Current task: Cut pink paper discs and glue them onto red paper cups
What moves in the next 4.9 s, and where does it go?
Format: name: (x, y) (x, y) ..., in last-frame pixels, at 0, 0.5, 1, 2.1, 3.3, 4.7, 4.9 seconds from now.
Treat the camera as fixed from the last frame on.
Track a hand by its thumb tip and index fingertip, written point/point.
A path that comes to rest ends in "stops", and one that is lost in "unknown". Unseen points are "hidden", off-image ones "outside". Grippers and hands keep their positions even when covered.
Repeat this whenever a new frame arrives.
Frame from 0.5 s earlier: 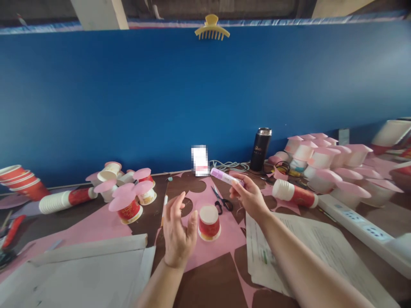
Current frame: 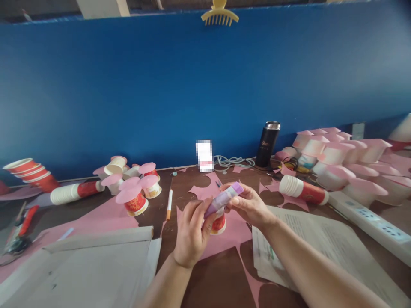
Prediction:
red paper cup: (217, 223) (217, 223) (217, 223) (213, 213) (211, 215) (208, 217) (208, 217)
purple glue stick: (224, 198) (229, 200) (248, 179) (229, 194) (223, 189) (207, 200) (208, 203)
purple glue stick cap: (210, 210) (215, 214) (179, 197) (174, 199) stops
left hand: (212, 215)/(212, 198) (222, 221)/(215, 202) (184, 199)/(180, 191) (223, 221)/(213, 204) (224, 220)/(214, 203) (224, 221)/(215, 207) (225, 221)/(217, 206)
right hand: (230, 201)/(223, 191) (231, 196)/(225, 201) (250, 173)/(241, 176) (226, 200)/(225, 196) (223, 193)/(221, 184) (210, 204)/(210, 201) (215, 205)/(215, 204)

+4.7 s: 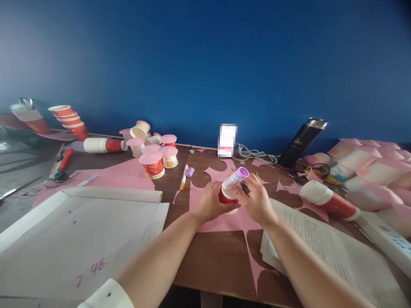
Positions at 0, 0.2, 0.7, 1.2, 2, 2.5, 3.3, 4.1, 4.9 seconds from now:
purple glue stick: (235, 179) (237, 181) (235, 177) (236, 177) (244, 181) (247, 178) (250, 178) (238, 180) (260, 173)
right hand: (230, 185)/(229, 183) (235, 188)/(234, 187) (230, 183)/(231, 183) (233, 184)/(233, 181) (241, 187)/(236, 176) (240, 185)/(238, 177) (243, 185)/(241, 180) (234, 188)/(236, 187) (259, 176)/(253, 170)

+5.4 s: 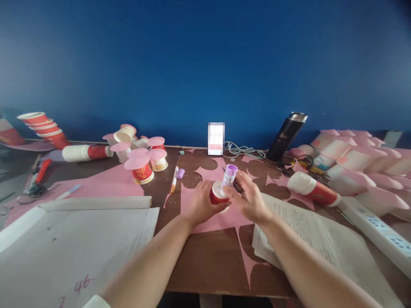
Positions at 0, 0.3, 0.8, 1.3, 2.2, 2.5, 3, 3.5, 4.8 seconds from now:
red paper cup: (219, 195) (218, 196) (220, 193) (217, 191) (227, 195) stops
purple glue stick: (228, 179) (226, 179) (250, 169) (238, 185) (244, 169) (246, 169) (253, 174) (244, 181) (242, 183)
left hand: (228, 202)/(222, 188) (228, 203)/(222, 188) (230, 205)/(217, 186) (226, 201)/(215, 188) (225, 196)/(211, 171) (229, 184)/(224, 164) (245, 195)/(237, 171) (239, 190)/(240, 179) (241, 191)/(239, 180)
right hand: (226, 185)/(227, 184) (224, 187)/(225, 184) (250, 166)/(246, 167) (228, 193)/(231, 189) (249, 165)/(244, 167) (253, 166)/(246, 168) (262, 171)/(245, 171) (257, 168)/(240, 170) (257, 167)/(241, 165)

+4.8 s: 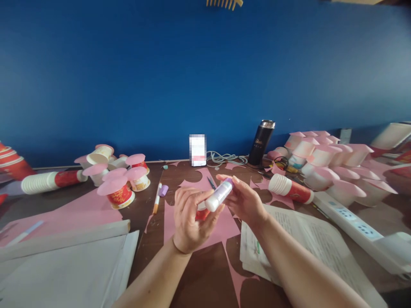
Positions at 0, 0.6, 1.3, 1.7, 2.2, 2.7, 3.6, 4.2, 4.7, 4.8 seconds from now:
red paper cup: (202, 213) (202, 213) (202, 213) (202, 213) (202, 213) (202, 213) (202, 213) (202, 213) (197, 205) (197, 205)
purple glue stick: (219, 195) (221, 195) (220, 197) (220, 197) (220, 195) (219, 197) (225, 188) (223, 184) (215, 193) (214, 194)
left hand: (218, 204)/(213, 194) (219, 205)/(214, 195) (220, 207)/(215, 196) (220, 207)/(215, 196) (219, 206)/(214, 195) (219, 208)/(214, 196) (226, 209)/(213, 183) (198, 214)/(185, 179) (207, 214)/(200, 195) (206, 213)/(200, 197)
right hand: (232, 177)/(218, 176) (237, 175)/(220, 174) (234, 179)/(220, 174) (233, 180)/(220, 173) (233, 174)/(219, 179) (230, 178)/(223, 187) (230, 186)/(218, 188) (223, 186)/(217, 180) (210, 204)/(209, 194) (208, 205)/(208, 197)

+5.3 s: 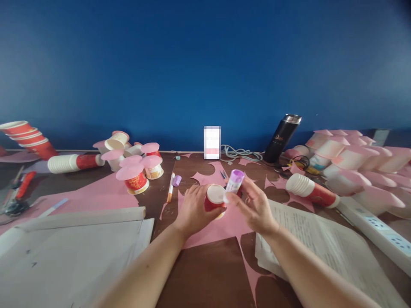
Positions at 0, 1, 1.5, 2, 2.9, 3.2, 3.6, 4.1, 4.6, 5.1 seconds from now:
red paper cup: (215, 199) (215, 199) (216, 199) (214, 210) stops
purple glue stick: (233, 185) (235, 181) (234, 177) (222, 196) (218, 192) (216, 194) (215, 194) (218, 196) (215, 199) (213, 199)
left hand: (223, 207)/(216, 189) (223, 207)/(215, 191) (225, 210)/(213, 184) (218, 205)/(214, 191) (214, 202)/(211, 191) (215, 204)/(210, 193) (214, 204)/(210, 193) (219, 207)/(212, 195) stops
right hand: (228, 196)/(230, 194) (228, 188)/(229, 183) (232, 182)/(230, 171) (220, 205)/(220, 190) (239, 184)/(231, 178) (233, 188)/(227, 184) (233, 191)/(227, 175) (234, 185)/(231, 189) (234, 187)/(228, 186) (232, 188)/(224, 182)

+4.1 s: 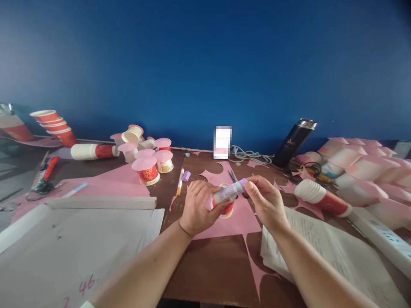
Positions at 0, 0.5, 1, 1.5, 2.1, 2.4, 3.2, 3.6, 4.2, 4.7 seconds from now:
purple glue stick: (229, 192) (226, 195) (224, 195) (225, 187) (225, 185) (226, 185) (230, 187) (227, 185) stops
left hand: (229, 203)/(223, 191) (229, 203)/(224, 192) (229, 203)/(222, 192) (216, 195)/(208, 180) (212, 189)/(209, 177) (213, 191)/(210, 178) (218, 194)/(215, 181) (215, 192)/(213, 180) stops
right hand: (246, 182)/(242, 187) (246, 185)/(239, 184) (243, 186)/(235, 180) (243, 185)/(236, 186) (242, 187)/(235, 187) (242, 186)/(236, 185) (252, 179)/(242, 191) (242, 188)/(238, 183) (244, 186)/(240, 176) (244, 184)/(242, 194)

